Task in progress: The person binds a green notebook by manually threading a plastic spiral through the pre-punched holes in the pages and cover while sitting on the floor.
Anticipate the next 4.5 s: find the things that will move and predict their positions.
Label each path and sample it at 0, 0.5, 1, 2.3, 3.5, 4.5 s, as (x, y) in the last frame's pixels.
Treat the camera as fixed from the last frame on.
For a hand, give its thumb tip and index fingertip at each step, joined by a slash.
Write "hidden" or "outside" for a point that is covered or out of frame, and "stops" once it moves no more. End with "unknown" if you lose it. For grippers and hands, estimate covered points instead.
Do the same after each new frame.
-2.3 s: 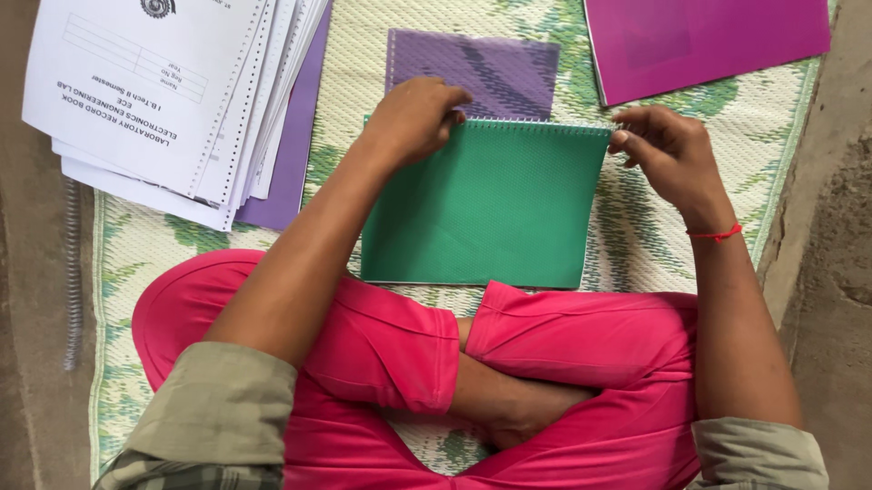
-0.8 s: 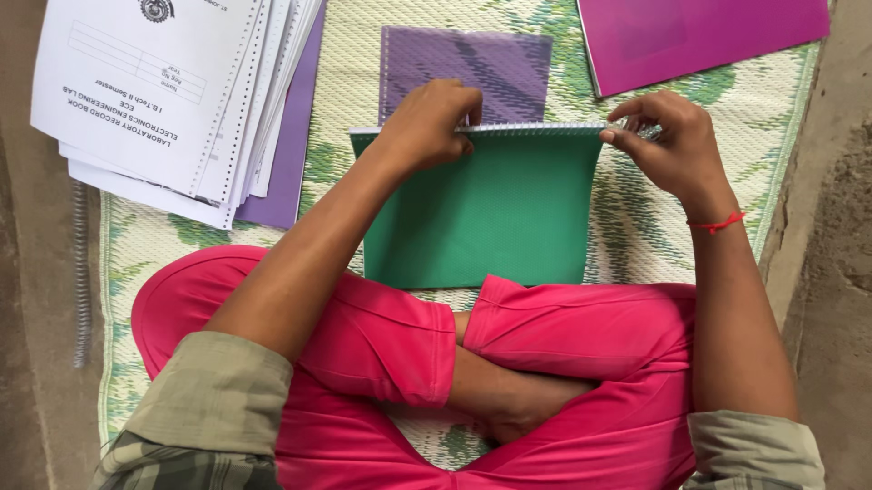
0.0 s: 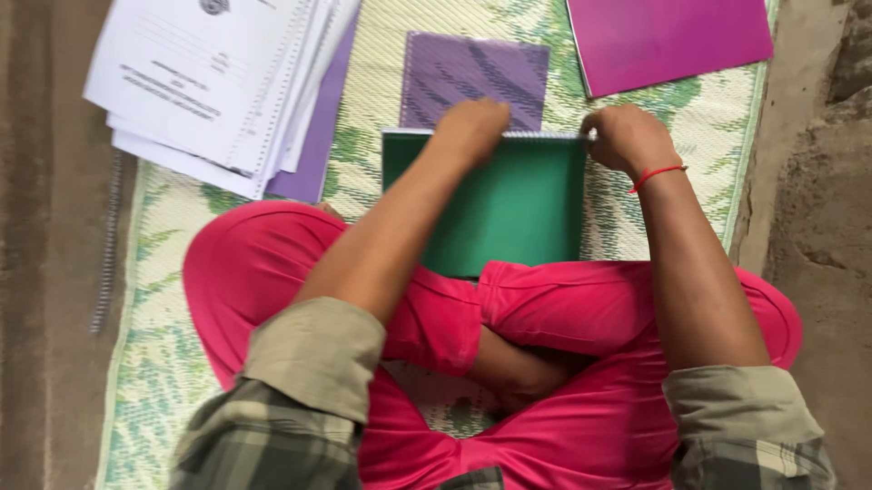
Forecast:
clear plastic spiral coil: (542, 136) (541, 140) (541, 137) (528, 141) (512, 122) (513, 119)
left hand: (489, 131)/(497, 119) (468, 149)/(489, 128) (473, 150)/(480, 132) (467, 165)/(458, 135) (475, 252)/(505, 191) (472, 244)/(508, 190)
right hand: (591, 146)/(583, 135) (596, 154)/(598, 143) (589, 133)/(591, 128) (524, 153)/(535, 136) (491, 97)/(507, 47) (468, 95)/(493, 36)

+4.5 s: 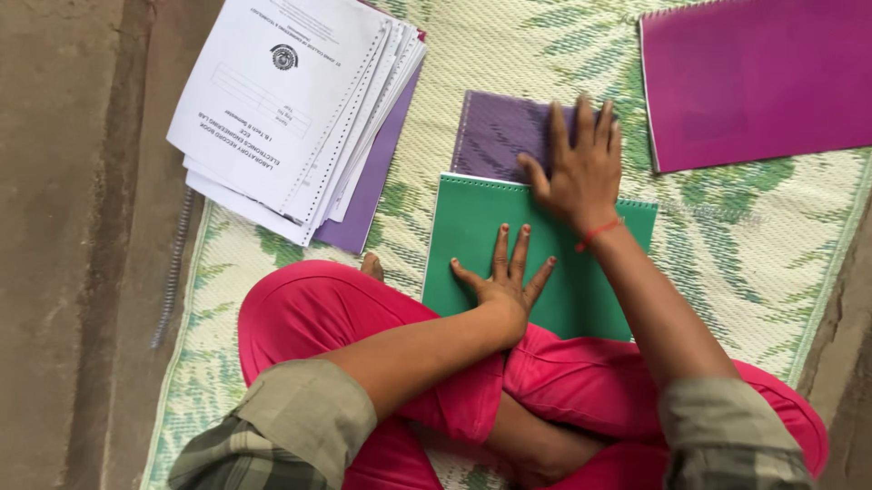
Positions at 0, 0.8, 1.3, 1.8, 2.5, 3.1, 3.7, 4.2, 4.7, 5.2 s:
clear plastic spiral coil: (565, 193) (571, 178) (562, 186) (574, 184) (570, 181) (571, 172) (587, 186) (624, 208) (627, 204) (634, 210)
left hand: (507, 310)/(552, 258) (518, 309)/(555, 253) (517, 321)/(557, 258) (516, 321)/(558, 258) (519, 315)/(559, 258) (526, 314)/(555, 249) (509, 335)/(561, 253) (567, 214)/(571, 188) (565, 203)/(554, 193) (568, 201)/(568, 196)
right hand: (520, 164)/(553, 107) (537, 125)/(583, 79) (520, 187)/(548, 121) (526, 180)/(544, 126) (533, 114)/(550, 78) (528, 148)/(540, 86) (590, 194)/(599, 179) (635, 221)/(625, 198) (656, 208)/(656, 205) (632, 217)/(633, 201)

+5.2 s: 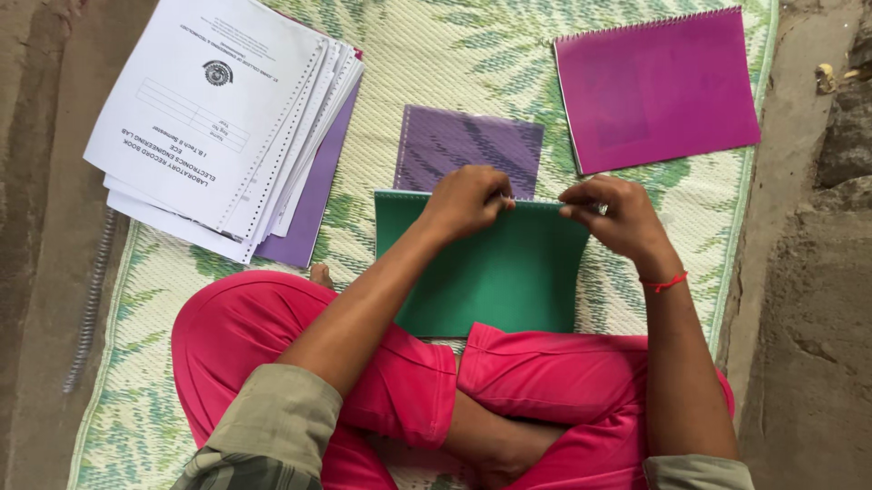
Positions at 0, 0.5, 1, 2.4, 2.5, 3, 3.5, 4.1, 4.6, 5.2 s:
clear plastic spiral coil: (564, 206) (567, 210) (569, 214) (570, 216) (569, 216) (571, 213) (581, 214) stops
left hand: (505, 201)/(505, 196) (518, 218)/(511, 201) (515, 215)/(517, 199) (503, 230)/(513, 168) (503, 232)/(513, 169) (504, 232)/(511, 174) (501, 229)/(509, 179) stops
right hand: (563, 212)/(563, 197) (550, 222)/(550, 202) (545, 218)/(544, 203) (515, 226)/(514, 194) (520, 217)/(515, 195) (527, 213)/(527, 186) (526, 224)/(522, 202) (535, 218)/(532, 199) (530, 212)/(521, 191) (528, 219)/(520, 189)

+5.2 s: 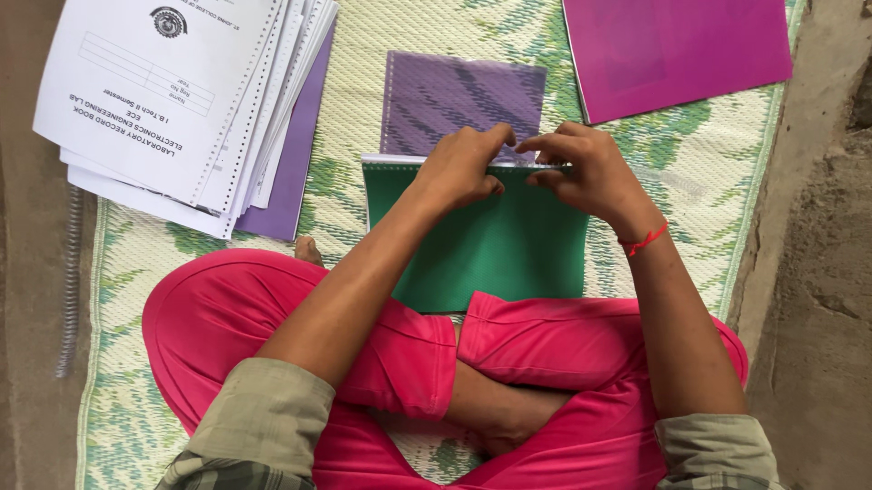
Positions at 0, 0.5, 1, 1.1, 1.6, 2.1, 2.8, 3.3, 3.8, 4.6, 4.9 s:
clear plastic spiral coil: (595, 167) (599, 168) (601, 167) (602, 169) (608, 169) (607, 168) (609, 166) (625, 166) (625, 161) (624, 150) (619, 152)
right hand: (530, 177)/(522, 144) (534, 169)/(524, 145) (533, 168)/(525, 143) (537, 163)/(530, 138) (535, 171)/(530, 135) (527, 166)/(525, 136) (540, 171)/(540, 134) (617, 174)/(622, 150) (612, 168)/(618, 155) (612, 146)/(608, 153) (612, 142)/(606, 151)

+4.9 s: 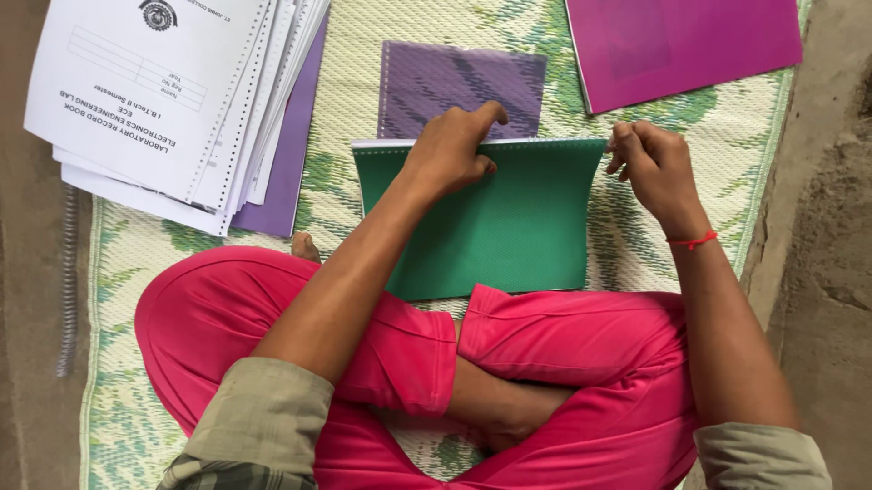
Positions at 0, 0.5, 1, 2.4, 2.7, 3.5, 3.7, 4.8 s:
left hand: (491, 166)/(501, 116) (491, 165)/(500, 116) (491, 166)/(502, 115) (478, 162)/(536, 137) (480, 161)/(537, 136) (480, 166)/(539, 107) (481, 162)/(547, 119) (500, 149)/(541, 132)
right hand: (615, 131)/(609, 141) (612, 150)/(616, 143) (620, 135)/(615, 144) (616, 145)/(623, 134) (612, 152)/(616, 135) (613, 142)/(615, 141) (614, 136)/(616, 147) (616, 146)/(616, 140)

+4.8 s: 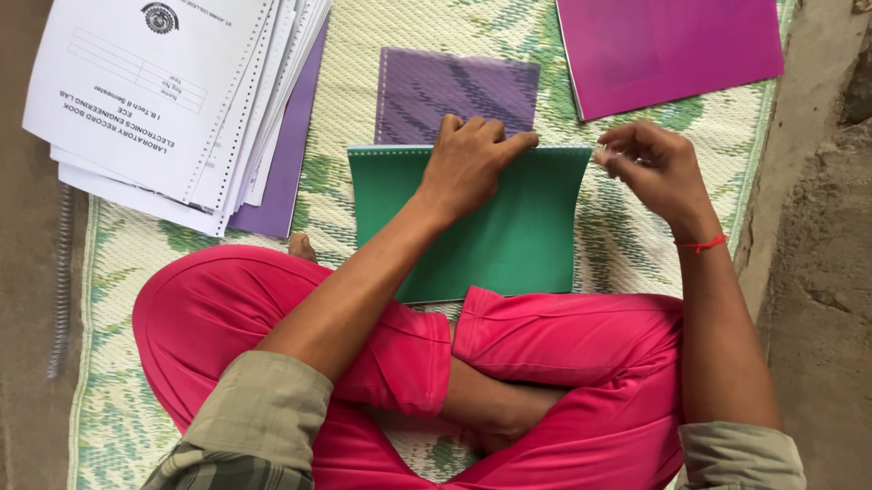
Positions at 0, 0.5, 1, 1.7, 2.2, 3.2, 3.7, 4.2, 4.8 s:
left hand: (494, 152)/(534, 135) (490, 150)/(540, 118) (490, 151)/(533, 131) (492, 152)/(534, 134) (491, 156)/(530, 131) (490, 153)/(526, 120) (490, 153)/(524, 113) stops
right hand: (607, 149)/(607, 144) (603, 133)/(597, 146) (591, 142)/(591, 149) (593, 135)/(595, 150) (597, 142)/(595, 151) (589, 149)/(593, 155) (586, 156)/(594, 141) (584, 149)/(595, 142) (597, 139)/(594, 148)

